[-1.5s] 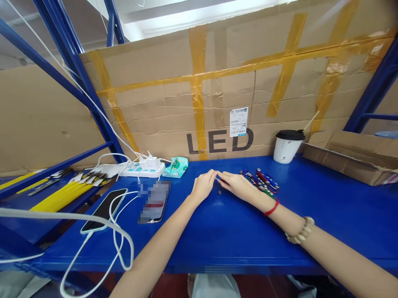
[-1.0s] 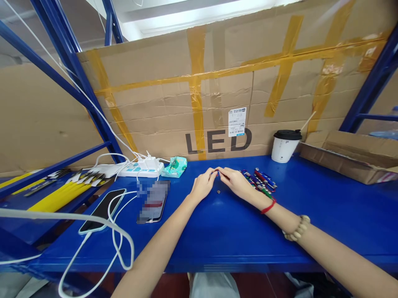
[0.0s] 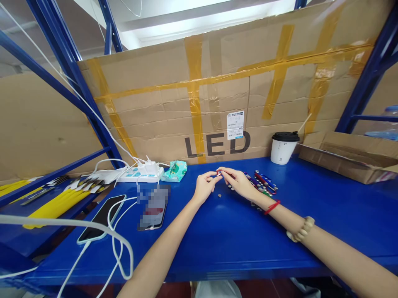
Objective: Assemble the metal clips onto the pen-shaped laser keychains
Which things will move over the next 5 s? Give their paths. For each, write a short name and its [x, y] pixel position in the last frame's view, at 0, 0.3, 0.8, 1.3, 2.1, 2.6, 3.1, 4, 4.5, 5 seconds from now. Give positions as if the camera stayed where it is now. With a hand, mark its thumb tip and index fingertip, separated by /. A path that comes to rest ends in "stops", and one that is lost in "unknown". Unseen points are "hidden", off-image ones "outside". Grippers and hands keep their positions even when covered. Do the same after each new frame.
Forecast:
red laser pen barrel: [220, 174] [220, 174] [218, 177] [214, 183] [202, 175] [205, 177] [210, 180] [213, 179] [212, 175] [205, 174]
red carabiner clip with end cap: [215, 181] [215, 181] [214, 181] [217, 184] [224, 191] [222, 188] stops
small button battery: [220, 195] [220, 195] [220, 195] [220, 195] [219, 197] [218, 194] [219, 194] [219, 177] hidden hidden
left hand: [223, 176]/[221, 176] [223, 177]/[222, 176] [225, 181]/[222, 183] [222, 187]/[222, 185] [208, 177]/[210, 175] [209, 179]/[212, 178] [213, 182]/[215, 180] [217, 180]/[219, 179] [215, 175]/[218, 175] [207, 174]/[210, 175]
right hand: [222, 173]/[216, 171] [223, 172]/[217, 171] [222, 177]/[216, 178] [225, 175]/[219, 175] [218, 199]/[217, 194] [220, 195]/[218, 196] [221, 195]/[219, 195] [219, 178]/[221, 179] [220, 178]/[218, 175] [218, 182]/[214, 176]

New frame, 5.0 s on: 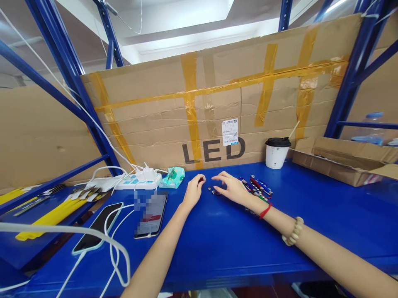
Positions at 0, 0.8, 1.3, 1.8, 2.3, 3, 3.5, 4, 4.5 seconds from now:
red laser pen barrel: [201, 180] [206, 183] [209, 184] [206, 182] [205, 181] [212, 186] stops
small button battery: [209, 189] [212, 178] hidden hidden hidden hidden hidden hidden hidden
left hand: [203, 180]/[206, 181] [209, 184]/[212, 183] [211, 184]/[215, 181] [208, 183]/[210, 181] [208, 182]/[209, 180] [213, 187]/[215, 186] stops
right hand: [214, 187]/[211, 182] [213, 180]/[210, 181] [213, 181]/[208, 182] [222, 186]/[225, 186] [225, 192]/[222, 189] [218, 185]/[214, 183] [213, 185]/[215, 179] [212, 185]/[215, 176] [214, 185]/[214, 174]

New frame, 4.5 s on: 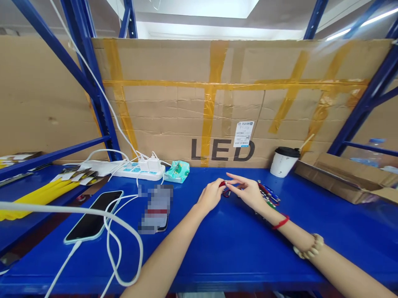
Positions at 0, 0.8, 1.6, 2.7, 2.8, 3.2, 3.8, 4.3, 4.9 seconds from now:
red laser pen barrel: [222, 184] [215, 182] [216, 191] [216, 190] [215, 189] [216, 190] [220, 192] stops
left hand: [225, 186]/[228, 185] [221, 181]/[218, 184] [217, 192]/[214, 196] [219, 190]/[216, 194] [219, 190]/[217, 195] [220, 190]/[216, 198] [221, 193]/[220, 197] stops
right hand: [228, 185]/[226, 174] [235, 184]/[233, 180] [225, 194]/[220, 194] [224, 190]/[222, 190] [224, 191]/[222, 191] [225, 193]/[222, 192] [224, 193]/[231, 197] stops

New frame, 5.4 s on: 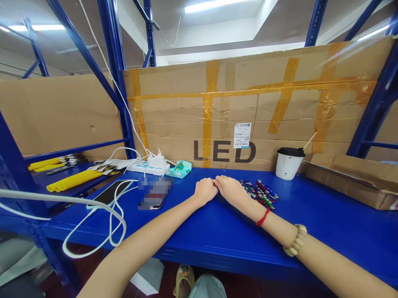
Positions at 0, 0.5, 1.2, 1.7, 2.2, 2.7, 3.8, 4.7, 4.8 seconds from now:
red laser pen barrel: [215, 183] [213, 187] [218, 209] [217, 203] [212, 203] [212, 204] [213, 205] [210, 206] [209, 205]
left hand: [214, 184]/[214, 188] [211, 190]/[210, 191] [226, 214]/[219, 203] [220, 204]/[221, 204] [215, 205]/[217, 203] [217, 207]/[219, 206] [218, 206]/[221, 208] [218, 208]/[214, 213] [217, 208]/[214, 213]
right hand: [215, 180]/[218, 187] [213, 187]/[216, 193] [219, 196]/[230, 211] [220, 195]/[220, 203] [217, 203]/[214, 200] [218, 205]/[215, 201] [219, 208]/[215, 201] stops

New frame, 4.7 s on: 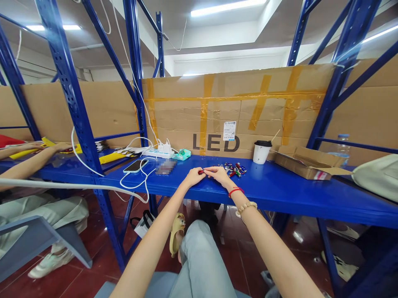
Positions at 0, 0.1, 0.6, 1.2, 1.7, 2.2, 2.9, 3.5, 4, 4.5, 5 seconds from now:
red laser pen barrel: [201, 172] [200, 171] [201, 172] [201, 174] [205, 169] [205, 164] [207, 163] stops
left hand: [205, 173]/[203, 176] [205, 173]/[203, 176] [206, 174]/[204, 176] [204, 175]/[202, 178] [207, 171]/[207, 175] [207, 165]/[208, 169] [209, 164]/[208, 168] [208, 162]/[207, 166] [207, 160]/[204, 162] [208, 163]/[207, 162] [208, 163]/[207, 163]
right hand: [204, 171]/[203, 169] [204, 171]/[203, 169] [204, 171]/[202, 169] [202, 173]/[202, 174] [205, 167]/[205, 168] [201, 160]/[206, 163] [212, 163]/[212, 163] [215, 166]/[213, 167] stops

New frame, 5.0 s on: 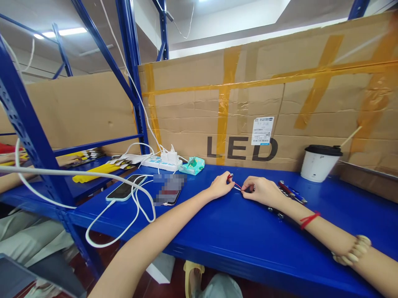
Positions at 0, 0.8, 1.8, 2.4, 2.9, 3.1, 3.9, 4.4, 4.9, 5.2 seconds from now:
red laser pen barrel: [229, 178] [235, 178] [239, 176] [240, 177] [239, 178] [237, 177] [209, 175] [203, 178] stops
red carabiner clip with end cap: [243, 189] [244, 185] [247, 177] [247, 177] [248, 178] [249, 179] [218, 176] [214, 175] [210, 173] [210, 173]
left hand: [233, 182]/[231, 182] [237, 180]/[233, 182] [240, 178]/[240, 182] [240, 179]/[239, 183] [239, 179]/[236, 184] [238, 178]/[236, 182] [213, 175]/[212, 175] [220, 174]/[223, 171] [234, 184]/[236, 185] [243, 188]/[241, 186]
right hand: [243, 191]/[243, 192] [240, 187]/[240, 191] [243, 175]/[237, 175] [242, 175]/[237, 175] [242, 175]/[237, 179] [241, 176]/[237, 182] [257, 176]/[252, 174] [270, 173]/[267, 174] [267, 197]/[266, 197] [256, 179]/[253, 176]

